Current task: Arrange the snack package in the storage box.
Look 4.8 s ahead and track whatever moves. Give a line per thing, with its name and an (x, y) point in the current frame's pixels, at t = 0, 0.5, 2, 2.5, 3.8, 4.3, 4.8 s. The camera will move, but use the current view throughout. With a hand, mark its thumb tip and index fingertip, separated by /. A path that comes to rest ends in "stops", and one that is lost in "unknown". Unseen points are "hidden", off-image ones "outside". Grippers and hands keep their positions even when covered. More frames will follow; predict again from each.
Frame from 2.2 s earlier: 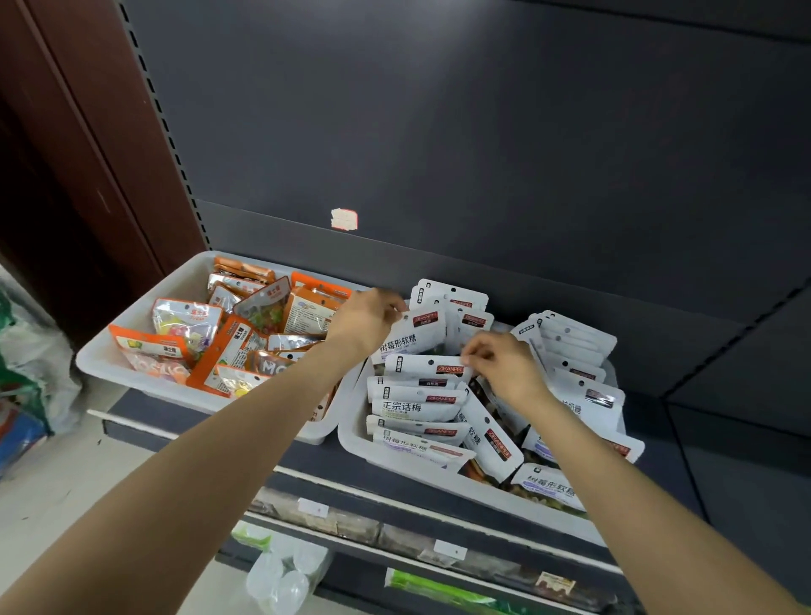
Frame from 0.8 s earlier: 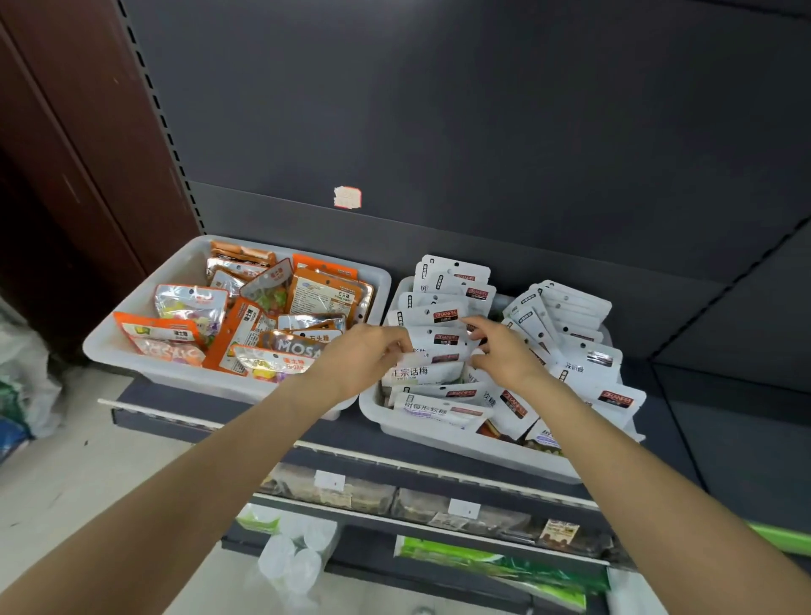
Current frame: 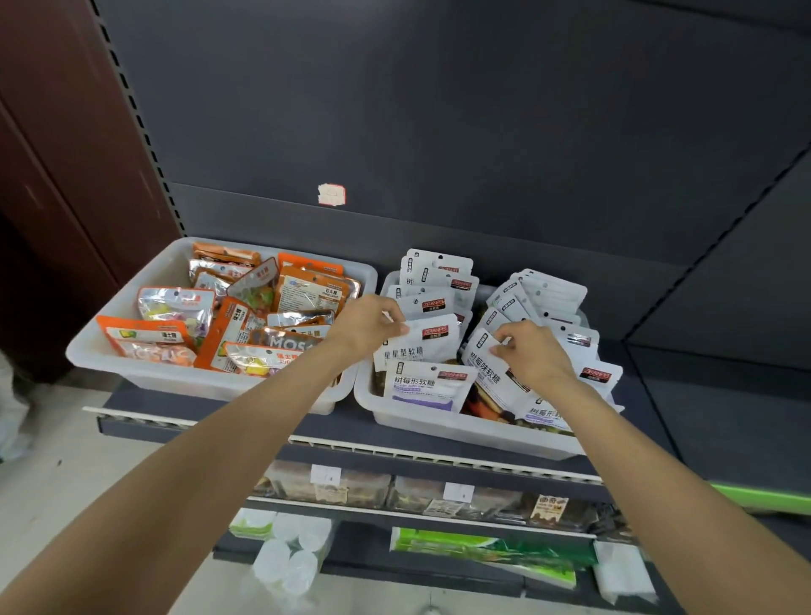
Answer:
white gummy pouch with purple label: (428, 387) (434, 388) (471, 368) (446, 363) (439, 385) (439, 387) (443, 381)
white raspberry candy pouch: (497, 374) (501, 387) (501, 387) (501, 387) (480, 337) (435, 336) (481, 338)
left hand: (406, 327)/(404, 328) (433, 376)/(438, 362) (487, 376)/(475, 318) (412, 332)/(432, 320) (415, 361)/(428, 337) (416, 370)/(415, 282) (456, 371)/(470, 294)
right hand: (492, 343)/(490, 334) (480, 351)/(472, 320) (507, 356)/(487, 317) (488, 338)/(490, 350) (498, 300)/(479, 302) (451, 322)/(439, 311) (512, 333)/(518, 288)

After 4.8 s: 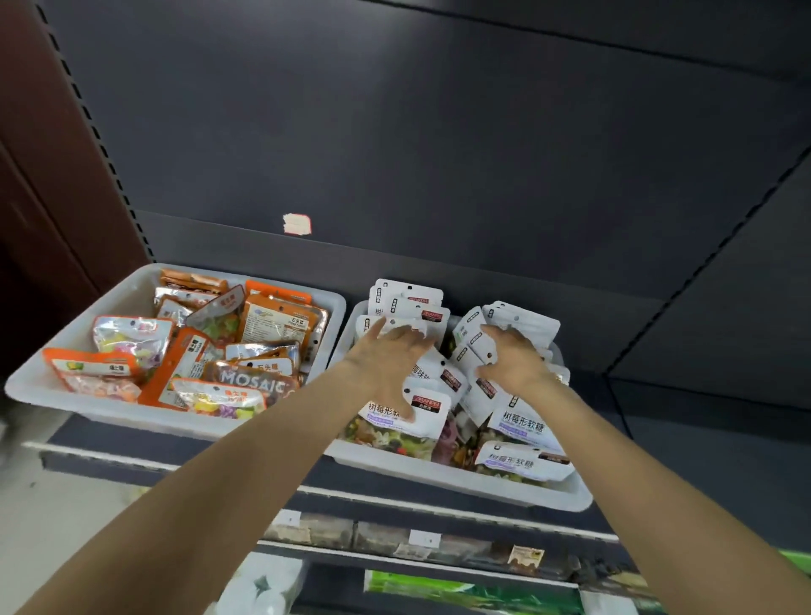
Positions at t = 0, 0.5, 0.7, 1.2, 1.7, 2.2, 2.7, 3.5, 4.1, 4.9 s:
white raspberry candy pouch: (441, 375) (436, 381) (438, 381) (442, 383) (428, 391) (424, 370) (426, 370) (421, 406) (421, 403) (431, 384)
white and pink chocolate candy pouches: (474, 353) (467, 373) (472, 374) (468, 376) (465, 333) (460, 346) (467, 353) (443, 350) (408, 343) (397, 332)
left hand: (414, 410)/(433, 328) (415, 412)/(409, 346) (413, 409)/(408, 343) (409, 405)/(417, 343) (394, 415)/(402, 360) (398, 405)/(404, 327) (405, 406)/(400, 342) (379, 425)/(399, 364) (379, 427)/(398, 348) (386, 406)/(386, 335)
right hand: (477, 370)/(485, 322) (471, 360)/(474, 348) (483, 366)/(473, 318) (471, 371)/(482, 360) (474, 297)/(470, 297) (463, 319)/(467, 314) (477, 326)/(477, 321) (448, 318)/(439, 310) (437, 343)/(400, 313) (421, 317)/(440, 279)

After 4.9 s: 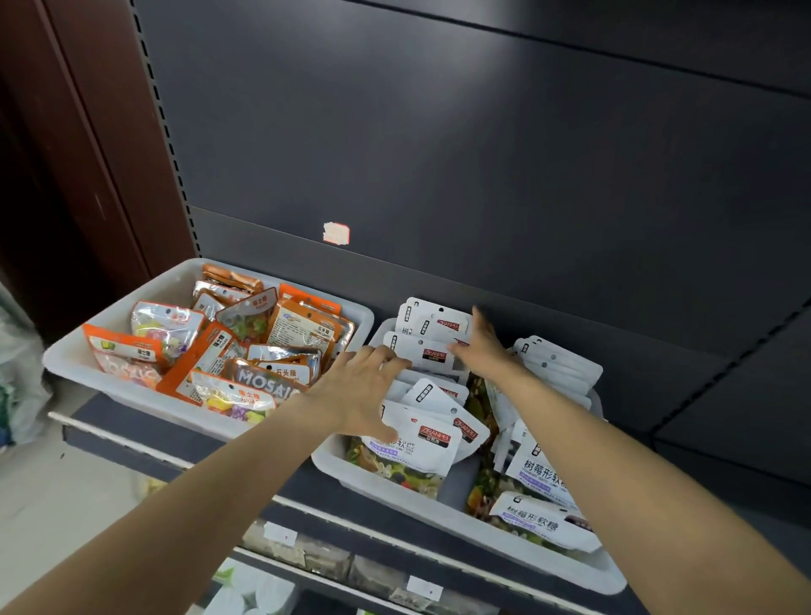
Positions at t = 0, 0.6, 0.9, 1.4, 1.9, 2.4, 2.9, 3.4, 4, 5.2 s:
white gummy pouch with purple label: (408, 446) (405, 445) (388, 454) stops
white raspberry candy pouch: (450, 415) (457, 422) (457, 422) (457, 422) (416, 399) (407, 406) stops
white and pink chocolate candy pouches: (422, 354) (425, 361) (423, 352) (431, 358) (405, 369) (405, 369) (405, 369) (419, 367) stops
left hand: (400, 431)/(410, 356) (384, 436)/(403, 357) (400, 357)/(385, 320) (411, 335)/(402, 322) (388, 369)/(391, 348) (385, 374)/(391, 360) (403, 401)/(397, 354) (401, 324)/(392, 316) (401, 325)/(405, 320) (403, 307)/(396, 295)
right hand: (449, 342)/(474, 305) (449, 353)/(441, 339) (452, 344)/(452, 320) (452, 355)/(473, 321) (428, 378)/(421, 371) (434, 399)/(453, 379) (430, 394)/(447, 371) (455, 360)/(487, 348) (436, 363)/(456, 349) (455, 344)/(480, 333)

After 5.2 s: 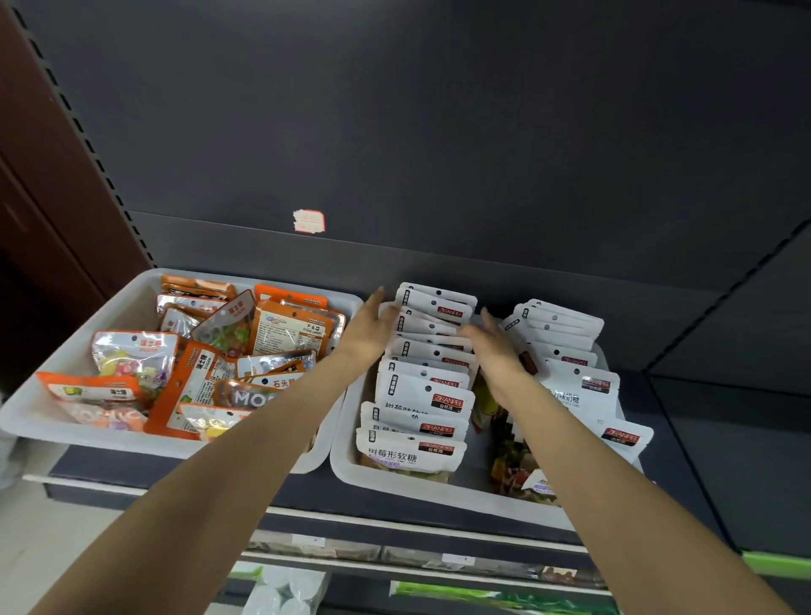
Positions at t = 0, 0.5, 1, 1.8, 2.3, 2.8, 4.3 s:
white and pink chocolate candy pouches: (430, 351) (427, 353) (429, 353) (429, 373) (427, 370) (427, 372) hidden
white star gummy pouch with green label: hidden hidden hidden (517, 350) (517, 350) (517, 350) (578, 354)
left hand: (399, 295)/(388, 281) (393, 296)/(389, 294) (399, 300)/(383, 279) (399, 337)/(393, 314) (388, 307)/(388, 312) (394, 315)/(385, 299) (567, 330)/(576, 333)
right hand: (459, 324)/(480, 306) (448, 316)/(456, 293) (456, 316)/(481, 300) (460, 343)/(474, 320) (465, 340)/(481, 326) (444, 312)/(458, 296) (636, 344)/(628, 339)

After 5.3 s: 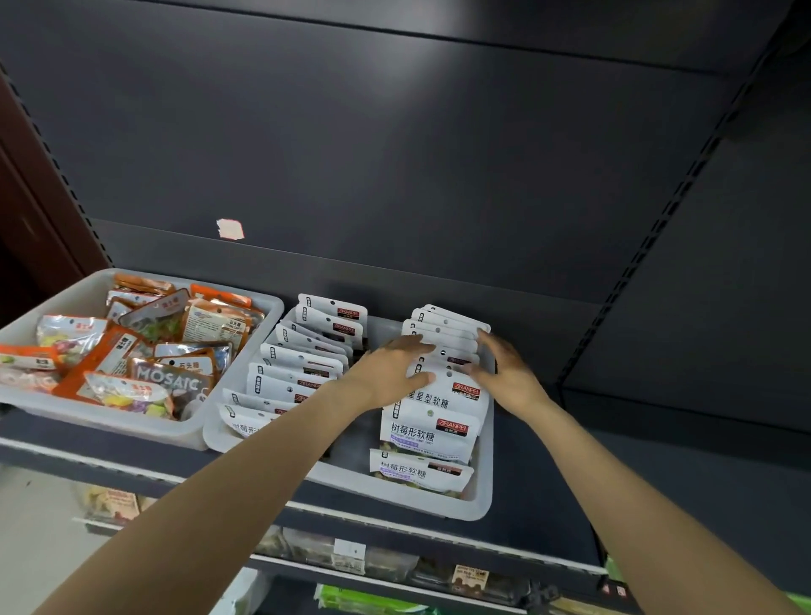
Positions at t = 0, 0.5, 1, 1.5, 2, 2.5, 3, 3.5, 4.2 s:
white star gummy pouch with green label: (446, 391) (441, 390) (442, 389) (442, 389) (445, 385) (443, 385) (426, 398) (429, 396) (429, 382)
white gummy pouch with purple label: (430, 432) (430, 432) (430, 432) (430, 432) (430, 432) (430, 432) (417, 440) (408, 435) (426, 427)
left hand: (430, 370)/(432, 339) (429, 379)/(427, 356) (416, 330)/(406, 309) (402, 320)/(408, 338) (423, 345)/(419, 350) (418, 387)/(415, 370) (397, 422)/(411, 418) (385, 417)/(399, 416) (407, 404)/(394, 351)
right hand: (457, 363)/(471, 329) (451, 361)/(462, 336) (460, 348)/(480, 319) (466, 330)/(478, 321) (467, 358)/(464, 347) (447, 401)/(450, 379) (480, 384)/(474, 365) (455, 398)/(462, 373) (458, 376)/(449, 377)

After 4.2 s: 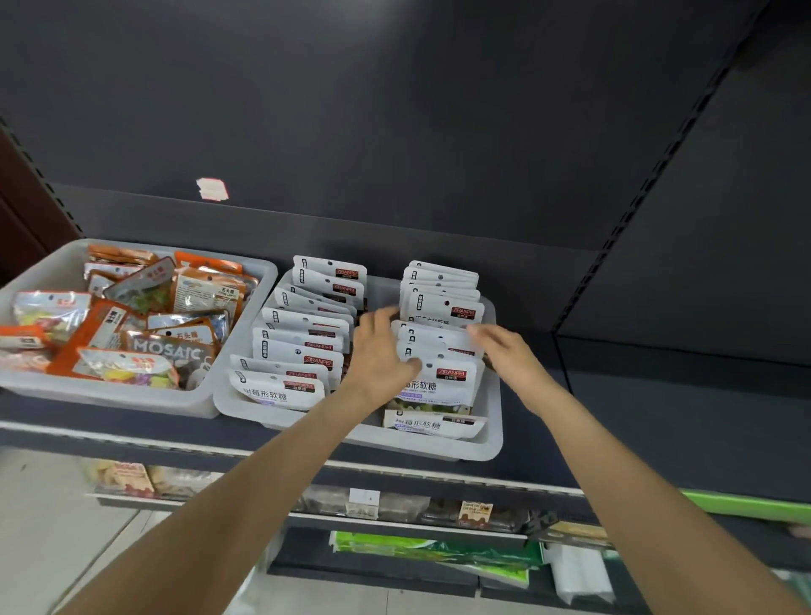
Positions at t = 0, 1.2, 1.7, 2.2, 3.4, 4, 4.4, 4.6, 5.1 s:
white gummy pouch with purple label: (276, 392) (276, 392) (276, 392) (276, 392) (276, 392) (276, 392) (276, 392) (271, 387) (297, 394)
left hand: (417, 358)/(399, 308) (403, 340)/(393, 325) (397, 299)/(401, 311) (411, 254)/(437, 283) (390, 278)/(392, 259) (283, 249)/(296, 274) (266, 275)/(297, 290) (273, 288)/(295, 290) (316, 335)/(328, 298)
right hand: (466, 328)/(456, 330) (485, 364)/(501, 347) (500, 328)/(492, 327) (473, 278)/(464, 293) (460, 273)/(466, 256) (328, 282)/(356, 275) (341, 299)/(375, 296) (324, 316)/(355, 305) (363, 340)/(388, 311)

